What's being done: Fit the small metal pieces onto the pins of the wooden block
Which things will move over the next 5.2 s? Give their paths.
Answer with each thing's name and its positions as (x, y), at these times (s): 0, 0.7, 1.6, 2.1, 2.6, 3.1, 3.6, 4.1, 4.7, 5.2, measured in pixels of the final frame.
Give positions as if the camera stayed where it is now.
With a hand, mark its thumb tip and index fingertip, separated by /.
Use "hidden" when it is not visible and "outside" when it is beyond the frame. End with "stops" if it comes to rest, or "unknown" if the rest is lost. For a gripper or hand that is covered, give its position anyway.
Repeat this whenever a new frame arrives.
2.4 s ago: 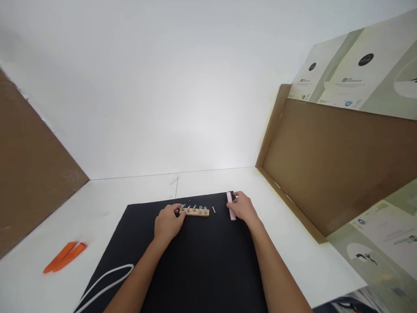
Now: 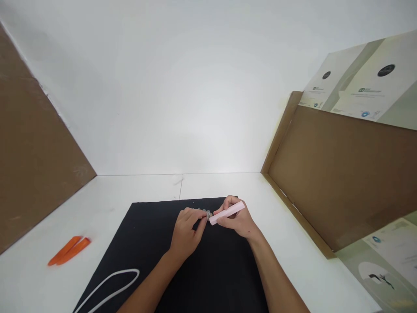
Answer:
pink nail file stick: (227, 213) (228, 211) (227, 212) (231, 205) (229, 210) (232, 205) (231, 207) (231, 205) (228, 210) (226, 211)
right hand: (217, 221)/(227, 211) (219, 217)/(228, 209) (218, 219)/(227, 210) (220, 209)/(230, 204) (219, 216)/(228, 207) (221, 209)/(231, 203) (220, 212)/(230, 205) (221, 209)/(231, 203) (217, 216)/(227, 208) (217, 218)/(226, 209)

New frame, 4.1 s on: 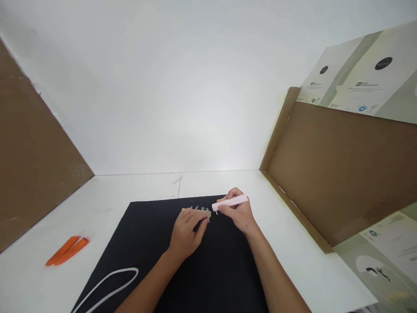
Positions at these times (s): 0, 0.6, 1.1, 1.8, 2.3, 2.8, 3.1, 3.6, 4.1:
small metal peg with clear tip: (208, 217) (208, 214) (206, 214) (207, 214) (206, 214) (199, 207) (187, 203) (185, 207) (186, 208)
left hand: (204, 219)/(209, 218) (205, 218)/(209, 217) (203, 217)/(207, 215) (204, 217)/(208, 216) (203, 217)/(207, 216) (197, 210)/(199, 209) (186, 204)/(186, 205) (185, 208)/(184, 209) (194, 222)/(192, 224)
right hand: (219, 206)/(229, 200) (215, 214)/(225, 205) (215, 215)/(224, 206) (218, 207)/(228, 200) (214, 217)/(224, 207) (219, 206)/(228, 198) (223, 198)/(230, 189) stops

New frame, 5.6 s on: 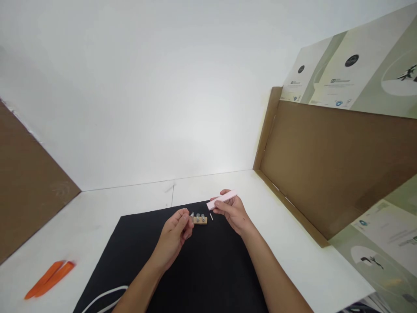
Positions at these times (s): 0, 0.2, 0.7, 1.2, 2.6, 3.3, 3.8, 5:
pink nail file stick: (222, 200) (220, 201) (217, 206) (214, 214) (217, 211) (219, 210) (219, 210) (222, 208)
small metal peg with clear tip: (192, 215) (190, 215) (194, 217) (194, 218) (198, 218) stops
left hand: (189, 212)/(190, 216) (189, 211)/(191, 217) (193, 215)/(197, 226) (192, 213)/(193, 226) (199, 219)/(200, 223) (199, 219)/(200, 219) (199, 219)/(201, 223) (200, 220)/(203, 223)
right hand: (215, 201)/(221, 193) (213, 204)/(219, 197) (207, 211)/(216, 203) (205, 219)/(214, 212) (207, 216)/(216, 209) (209, 217)/(217, 210) (209, 215)/(217, 209) (212, 212)/(220, 205)

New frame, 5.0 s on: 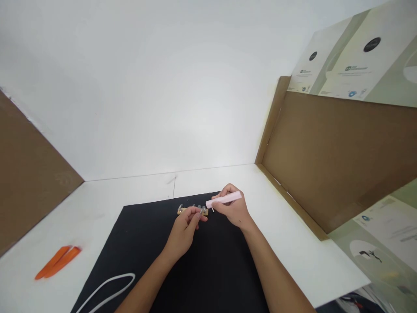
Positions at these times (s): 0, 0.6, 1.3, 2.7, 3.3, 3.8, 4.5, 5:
small metal peg with clear tip: (201, 211) (200, 210) (201, 211) (199, 209) (186, 208) stops
left hand: (201, 212)/(204, 214) (200, 210)/(203, 214) (200, 212)/(204, 217) (199, 211)/(203, 214) (187, 209)/(189, 212) (187, 210)/(189, 212) (186, 210)/(186, 213) (191, 218)/(190, 224)

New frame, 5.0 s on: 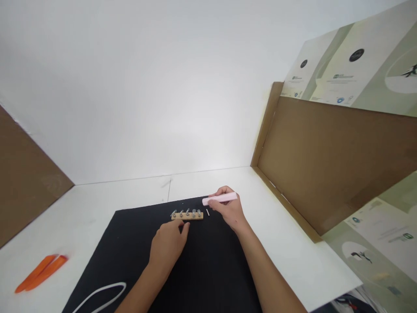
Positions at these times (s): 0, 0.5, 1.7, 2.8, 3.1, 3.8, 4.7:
pink nail file stick: (220, 199) (219, 201) (220, 198) (214, 204) (211, 210) (211, 210) (217, 206)
small metal peg with clear tip: (187, 212) (187, 213) (198, 219) (190, 214) stops
left hand: (186, 223)/(185, 229) (193, 229)/(192, 213) (199, 218)/(199, 216) (187, 210)/(188, 225) stops
right hand: (210, 201)/(216, 198) (209, 202)/(215, 199) (212, 201)/(219, 187) (205, 209)/(216, 197) (201, 215)/(211, 208) (201, 215)/(213, 208) (206, 209)/(218, 204)

